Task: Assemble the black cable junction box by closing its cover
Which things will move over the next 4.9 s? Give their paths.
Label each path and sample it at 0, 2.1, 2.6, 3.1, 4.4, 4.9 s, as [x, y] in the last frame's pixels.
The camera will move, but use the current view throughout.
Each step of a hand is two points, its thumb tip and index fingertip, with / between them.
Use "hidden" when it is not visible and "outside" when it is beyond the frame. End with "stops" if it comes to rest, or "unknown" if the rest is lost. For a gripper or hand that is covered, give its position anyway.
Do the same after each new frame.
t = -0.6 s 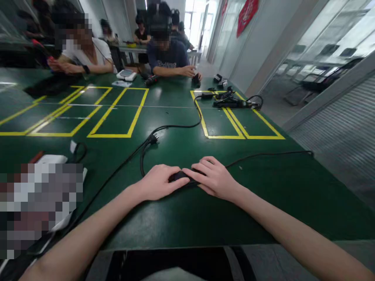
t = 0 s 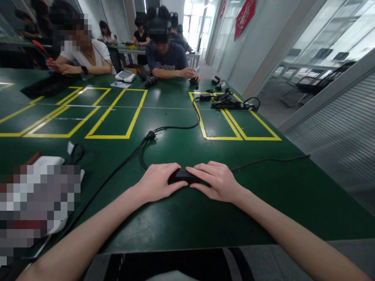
black junction box cover: [182, 173] hidden [266, 131] hidden hidden hidden
black junction box base: [183, 179] hidden [260, 137] [257, 138] [255, 139] [236, 153]
green circuit board with black cables: [183, 176] hidden [269, 135] [263, 137] [261, 136] [239, 147]
left hand: [186, 183]/[180, 176] [183, 181]/[190, 175] [183, 181]/[189, 178] stops

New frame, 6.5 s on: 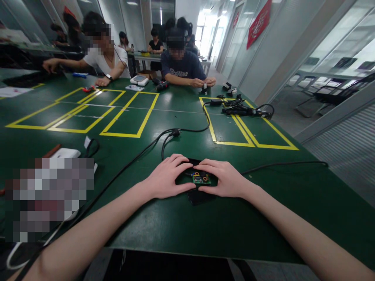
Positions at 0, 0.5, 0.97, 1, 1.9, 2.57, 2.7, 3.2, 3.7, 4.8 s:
black junction box base: [201, 196] [196, 187] [196, 184] [196, 184] [192, 180] stops
green circuit board with black cables: [201, 179] [195, 174] [190, 169] [190, 169] [192, 174] [194, 175] stops
left hand: [194, 188]/[195, 168] [184, 175]/[184, 173] [179, 170]/[178, 169] [179, 169]/[178, 168] [179, 174]/[180, 173] [181, 175]/[179, 180] [181, 174]/[178, 180] [184, 176]/[178, 180] [184, 174]/[180, 177] [183, 175]/[180, 172]
right hand: [198, 187]/[191, 171] [196, 181]/[194, 171] [207, 171]/[203, 168] [207, 170]/[204, 168] [205, 176]/[205, 175] [205, 181]/[205, 181] [205, 180]/[205, 181] [202, 162]/[197, 151] [201, 168]/[201, 157] [202, 170]/[204, 163]

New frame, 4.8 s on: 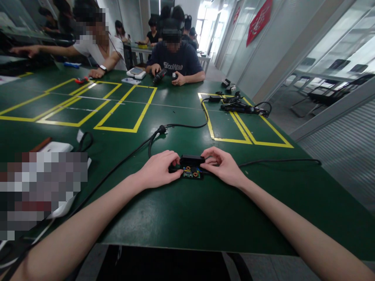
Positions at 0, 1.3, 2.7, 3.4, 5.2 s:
black junction box cover: [192, 162] [190, 172] [187, 172] [187, 168] [264, 132]
black junction box base: [192, 176] [190, 177] [189, 179] [188, 174] [263, 136]
green circuit board with black cables: [192, 173] [190, 175] [188, 175] [187, 171] [265, 135]
left hand: [180, 171]/[177, 168] [183, 178]/[184, 171] [188, 180]/[181, 175] [187, 175]/[188, 168] [190, 183]/[191, 180]
right hand: [199, 166]/[201, 159] [192, 179]/[191, 171] [193, 182]/[185, 167] [193, 174]/[185, 166] [261, 137]/[271, 136]

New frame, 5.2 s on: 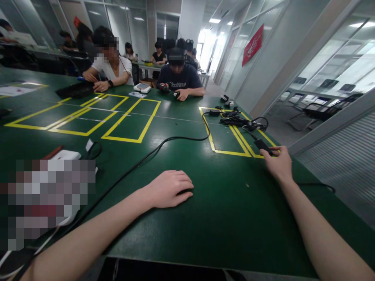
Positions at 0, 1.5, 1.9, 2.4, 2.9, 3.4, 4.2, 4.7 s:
black junction box cover: [263, 146] hidden hidden hidden [202, 168] [197, 174] [194, 167] [194, 167]
black junction box base: [262, 150] [266, 159] [268, 158] [241, 170] [204, 187] [197, 208] [194, 204] [198, 202]
green circuit board with black cables: [264, 148] [268, 156] [270, 154] [242, 164] [205, 179] [198, 190] [193, 186] [192, 183]
left hand: [192, 195]/[193, 192] [192, 194]/[192, 193] [193, 194]/[194, 192] [192, 194]/[193, 192] [196, 195]/[199, 181] [195, 205]/[199, 173] [182, 186]/[179, 185] [181, 182]/[184, 175]
right hand: [260, 150]/[270, 150] [275, 156]/[276, 156] [263, 154]/[279, 148] unknown

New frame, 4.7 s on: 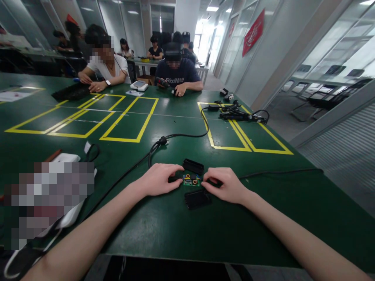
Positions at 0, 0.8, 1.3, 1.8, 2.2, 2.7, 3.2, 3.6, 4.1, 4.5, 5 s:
black junction box cover: [193, 166] [193, 166] [193, 166] [193, 166] [193, 166] [193, 166] [193, 166] [190, 170] [192, 175] [193, 177] [193, 183]
black junction box base: [197, 199] [194, 195] [191, 188] [191, 188] [191, 188] [191, 188] [191, 188] [191, 188] [191, 188] [192, 190] [193, 191]
green circuit board with black cables: [192, 180] [192, 177] [190, 175] [191, 184] [190, 185] [191, 184] [191, 184] [191, 184] [191, 184] [192, 188] [193, 188]
left hand: [180, 180]/[183, 173] [181, 177]/[183, 172] [179, 173]/[181, 172] [174, 179]/[175, 181] [174, 184]/[175, 185] [175, 178]/[174, 183] [179, 178]/[178, 175] [181, 197]/[184, 178] [181, 194]/[180, 185] [180, 195]/[182, 183] [182, 195]/[186, 187]
right hand: [201, 182]/[203, 184] [198, 204]/[200, 185] [200, 183]/[199, 174] [204, 185]/[203, 186] [202, 186]/[201, 185] [203, 181]/[204, 186] [204, 180]/[199, 174] [204, 183]/[197, 180] [204, 182]/[199, 176] [204, 190]/[201, 184] [202, 196]/[199, 186]

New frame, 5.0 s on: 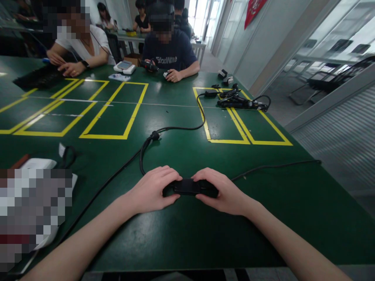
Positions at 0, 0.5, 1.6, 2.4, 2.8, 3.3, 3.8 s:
black junction box base: [187, 193] [189, 190] [191, 191] [192, 194] [192, 195] [177, 187] [185, 189]
green circuit board with black cables: [187, 190] [189, 187] [191, 187] [192, 190] [192, 192] [181, 184] [186, 186]
left hand: [176, 194]/[180, 186] [181, 193]/[185, 184] [188, 191]/[185, 183] [193, 202]/[182, 185] [194, 203]/[182, 187] [189, 187]/[175, 188] [191, 191]/[183, 182]
right hand: [197, 195]/[194, 185] [192, 193]/[188, 184] [189, 191]/[189, 181] [189, 195]/[192, 186] [191, 196]/[194, 190] [195, 183]/[180, 177] [190, 191]/[188, 183]

